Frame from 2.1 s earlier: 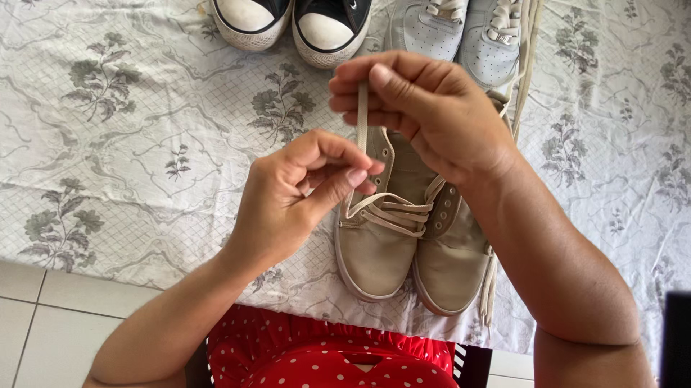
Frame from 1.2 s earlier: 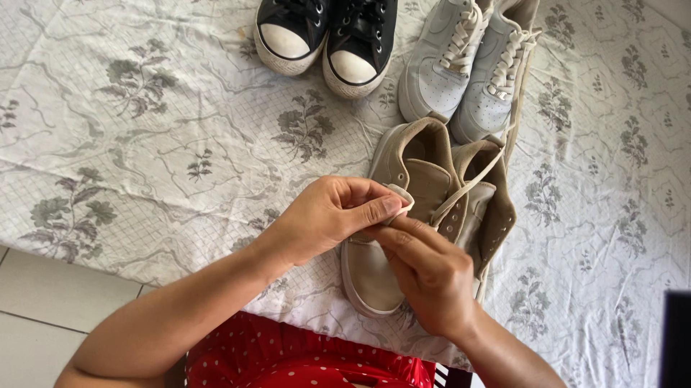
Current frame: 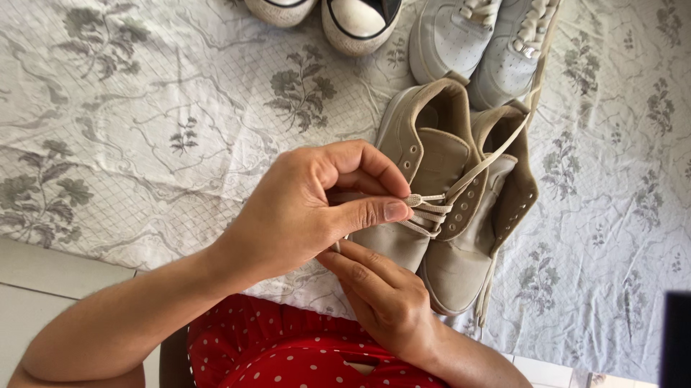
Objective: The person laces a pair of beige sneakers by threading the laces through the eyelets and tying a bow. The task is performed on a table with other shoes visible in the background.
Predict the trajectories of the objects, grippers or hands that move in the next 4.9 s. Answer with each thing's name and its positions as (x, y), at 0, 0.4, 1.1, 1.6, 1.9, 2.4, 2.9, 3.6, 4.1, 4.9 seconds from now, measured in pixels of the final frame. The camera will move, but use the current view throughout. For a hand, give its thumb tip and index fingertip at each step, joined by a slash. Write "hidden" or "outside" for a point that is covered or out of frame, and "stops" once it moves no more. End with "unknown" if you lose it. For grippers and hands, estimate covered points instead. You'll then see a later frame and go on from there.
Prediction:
beige shoelace: (423, 207) (391, 200) (383, 209) (384, 210) (383, 207) (388, 207) (434, 216) (399, 212) (389, 213) (415, 210)
left hand: (402, 214)/(404, 197) (381, 194)/(380, 175) (385, 195)/(380, 185) (386, 199)/(379, 189) (389, 190)/(381, 183) (383, 190)/(381, 178) (386, 200)/(390, 190) (377, 183)/(373, 181) (376, 183)/(372, 181) (350, 182)/(353, 176)
right hand: (337, 272)/(324, 249) (416, 246)/(418, 216) (410, 233)/(410, 213) (416, 237)/(421, 214) (427, 230)/(439, 203) (402, 248)/(419, 205) (377, 266)/(394, 221) (396, 301)/(389, 244) (416, 200)/(414, 176) (545, 155)/(539, 158)

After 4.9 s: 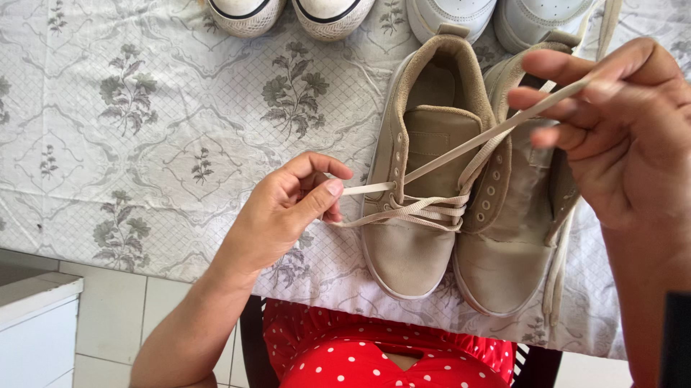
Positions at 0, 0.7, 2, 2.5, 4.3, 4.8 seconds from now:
beige shoelace: (416, 205) (418, 202) (448, 196) (433, 204) (430, 200) (441, 185)
left hand: (338, 188)/(349, 179) (343, 171)/(358, 162) (367, 193)/(390, 177) (480, 131)/(439, 114) (516, 109)/(506, 71) (427, 202)/(441, 200)
right hand: (607, 92)/(598, 99) (528, 138)/(501, 134) (673, 46)/outside outside unknown

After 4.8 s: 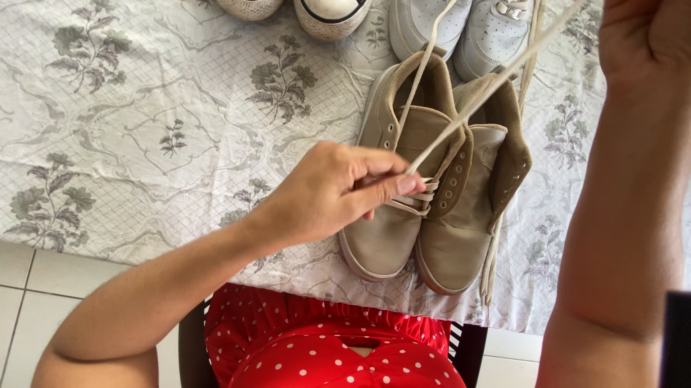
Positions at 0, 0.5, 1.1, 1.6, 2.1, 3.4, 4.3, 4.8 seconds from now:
beige shoelace: (416, 178) (400, 187) (390, 181) (381, 178) (327, 161) (364, 182) (382, 188) (400, 188)
left hand: (407, 191)/(412, 192) (370, 185)/(366, 153) (408, 126)/(419, 114) unknown

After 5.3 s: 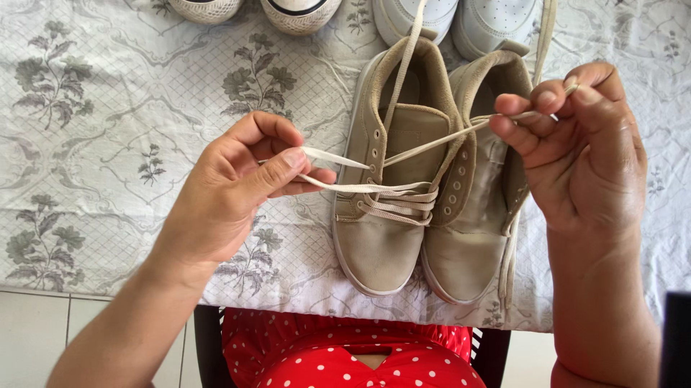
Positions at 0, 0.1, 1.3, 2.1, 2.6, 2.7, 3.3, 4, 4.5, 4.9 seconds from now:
left hand: (296, 156)/(301, 143) (298, 156)/(302, 143) (352, 173)/(343, 142) (336, 154)/(343, 161) (349, 158)/(351, 185) (355, 155)/(354, 181) (374, 159)/(376, 132) (380, 153)/(383, 141) (409, 80)/(399, 87) (376, 25)/(384, 48)
right hand: (583, 94)/(576, 113) (592, 95)/(585, 114) (399, 163)/(403, 147) (408, 169)/(411, 154) (421, 150)/(426, 140) (430, 141)/(438, 134) (486, 70)/(503, 62) (482, 62)/(495, 52) (443, 13)/outside (421, 101)/(457, 100)

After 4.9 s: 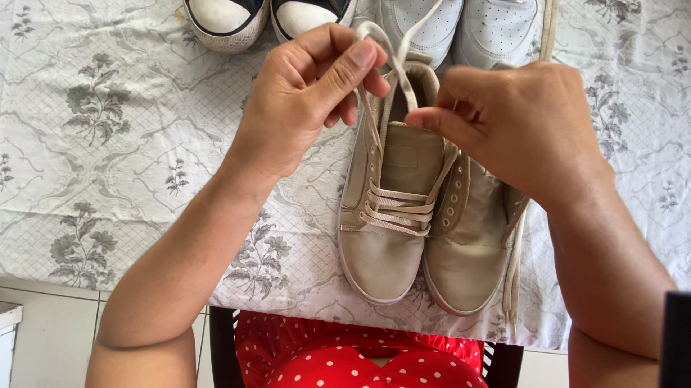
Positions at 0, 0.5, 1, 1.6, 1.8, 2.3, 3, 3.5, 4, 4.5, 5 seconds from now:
beige shoelace: (397, 198) (396, 198) (398, 196) (400, 193) (403, 192) (405, 193) (404, 197) (383, 196) (398, 198) (426, 201) (420, 202)
left hand: (362, 50)/(377, 68) (345, 5)/(370, 34) (344, 5)/(369, 27) (384, 34)/(373, 37) (392, 113)/(399, 81) (366, 179)/(377, 182) (368, 205)/(383, 193) (433, 175)/(410, 169) (426, 175)/(410, 171) (431, 174)/(418, 172) (434, 175)/(420, 176)
right hand: (423, 114)/(461, 112) (382, 106)/(405, 75) (462, 136)/(460, 125) (491, 179)/(493, 174) (463, 179)/(451, 160) (458, 196)/(451, 175) (627, 179)/(638, 170) (658, 191)/(660, 177) unknown

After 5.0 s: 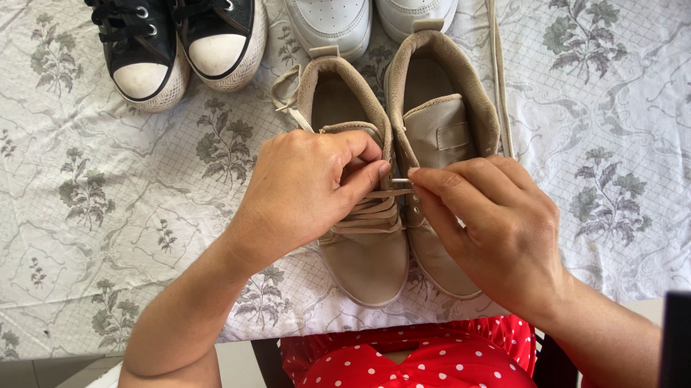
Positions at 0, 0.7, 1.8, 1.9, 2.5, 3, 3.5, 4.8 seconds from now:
beige shoelace: (378, 198) (373, 200) (334, 100) (333, 99) (330, 197) (361, 200) (344, 198) (361, 185)
left hand: (387, 164)/(376, 167) (385, 163)/(375, 167) (402, 189)/(396, 172) (402, 189)/(396, 168) (278, 10)/(284, 23) (375, 127)/(374, 127) (323, 87)/(304, 91) outside
right hand: (421, 193)/(421, 177) (412, 185)/(412, 178) (417, 199)/(436, 167) (418, 197)/(431, 166) (436, 155)/(411, 140) (474, 154)/(415, 140) (457, 147)/(408, 142) (331, 58)/(345, 53)

